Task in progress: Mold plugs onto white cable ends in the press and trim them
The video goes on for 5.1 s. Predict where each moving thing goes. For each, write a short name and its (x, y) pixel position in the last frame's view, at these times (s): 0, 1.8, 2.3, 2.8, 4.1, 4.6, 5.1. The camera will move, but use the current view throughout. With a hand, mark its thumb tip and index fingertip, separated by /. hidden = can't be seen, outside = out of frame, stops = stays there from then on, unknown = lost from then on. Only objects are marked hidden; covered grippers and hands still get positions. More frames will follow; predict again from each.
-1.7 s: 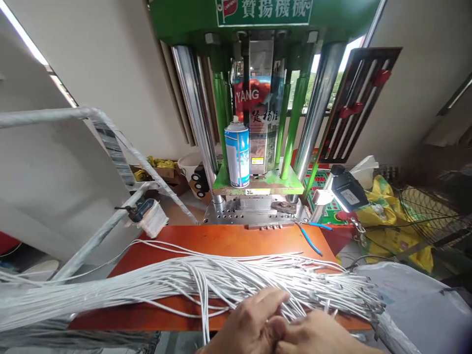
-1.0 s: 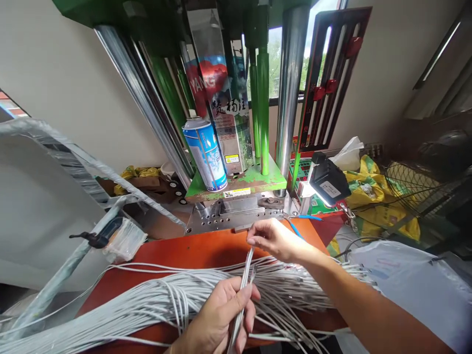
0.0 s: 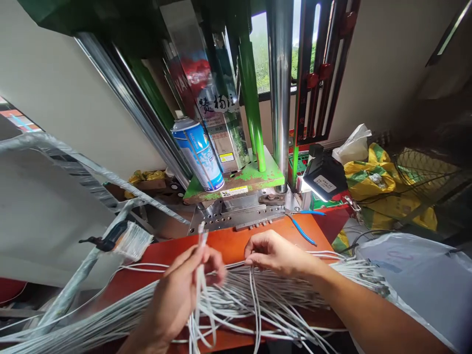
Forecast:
small bunch of white cables: (201, 280) (221, 247) (222, 248) (222, 249) hidden (226, 246) (222, 246)
left hand: (218, 251)/(214, 264) (217, 209)/(220, 215) stops

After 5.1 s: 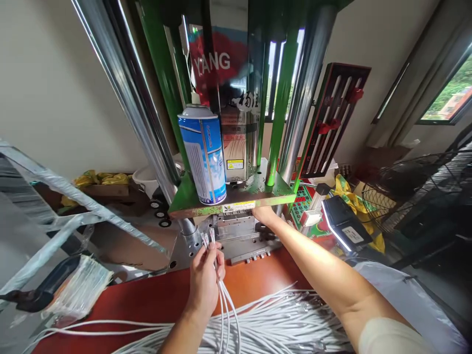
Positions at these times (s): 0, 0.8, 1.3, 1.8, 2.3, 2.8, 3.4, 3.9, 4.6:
small bunch of white cables: (223, 290) (215, 283) (226, 280) (221, 289) (220, 291) (220, 292) (221, 286) (223, 274) (230, 300)
metal air blow gun: hidden hidden hidden (387, 274) (267, 232) (246, 233) (322, 256) hidden hidden
left hand: (219, 241)/(220, 246) (212, 241)/(213, 244) (223, 239)/(220, 244) (212, 240)/(215, 244) (209, 241)/(214, 245) (210, 240)/(215, 245) (214, 241)/(217, 244) (224, 242)/(221, 240) (232, 248)/(233, 247)
right hand: (243, 204)/(245, 197) (270, 272)/(272, 272) (340, 242)/(343, 240) (364, 285)/(360, 264) (270, 242)/(264, 228) (253, 238)/(245, 229) (327, 259)/(316, 250) (334, 239)/(337, 232) unknown

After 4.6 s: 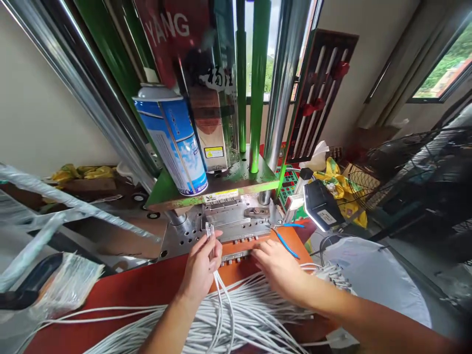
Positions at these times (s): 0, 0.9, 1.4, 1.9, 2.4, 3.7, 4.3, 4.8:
small bunch of white cables: (218, 281) (228, 294) (229, 296) (230, 289) (231, 289) (230, 284) stops
metal jig bar with pegs: hidden (232, 233) (222, 240) (233, 233) (228, 238) stops
left hand: (219, 235)/(221, 234) (241, 252)/(238, 272) (244, 253)/(240, 279) (234, 244)/(234, 257) (238, 246)/(236, 259) (229, 239)/(231, 253) (219, 235)/(221, 246) (224, 238)/(222, 253)

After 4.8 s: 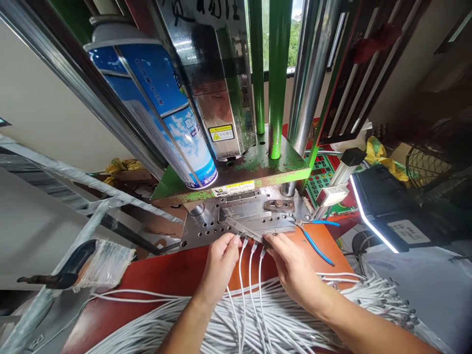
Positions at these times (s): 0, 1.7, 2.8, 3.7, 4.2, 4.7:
small bunch of white cables: (246, 287) (247, 256) (247, 251) (243, 245) stops
left hand: (239, 235)/(238, 250) (254, 214)/(253, 222) (239, 208)/(243, 197) unknown

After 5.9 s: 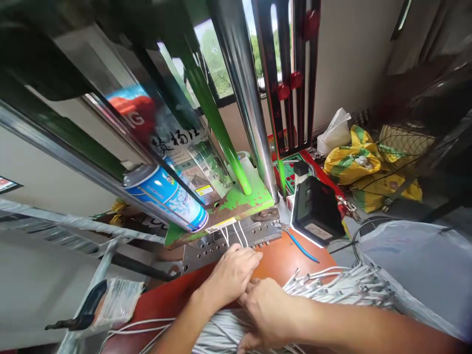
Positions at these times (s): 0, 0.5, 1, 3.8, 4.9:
small bunch of white cables: (235, 238) (198, 289) (223, 256) stops
left hand: (254, 263)/(264, 258) (191, 290)/(204, 278) (215, 315)/(236, 289) (264, 258)/(264, 263) (258, 253)/(259, 265)

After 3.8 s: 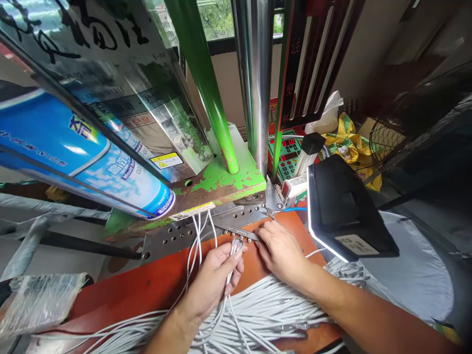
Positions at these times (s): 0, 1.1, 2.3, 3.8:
blue-handled cutters: (289, 210) hidden (260, 243) (277, 216)
left hand: (246, 250)/(244, 252) (239, 244)/(238, 256) (235, 246)/(236, 255) (242, 248)/(240, 255)

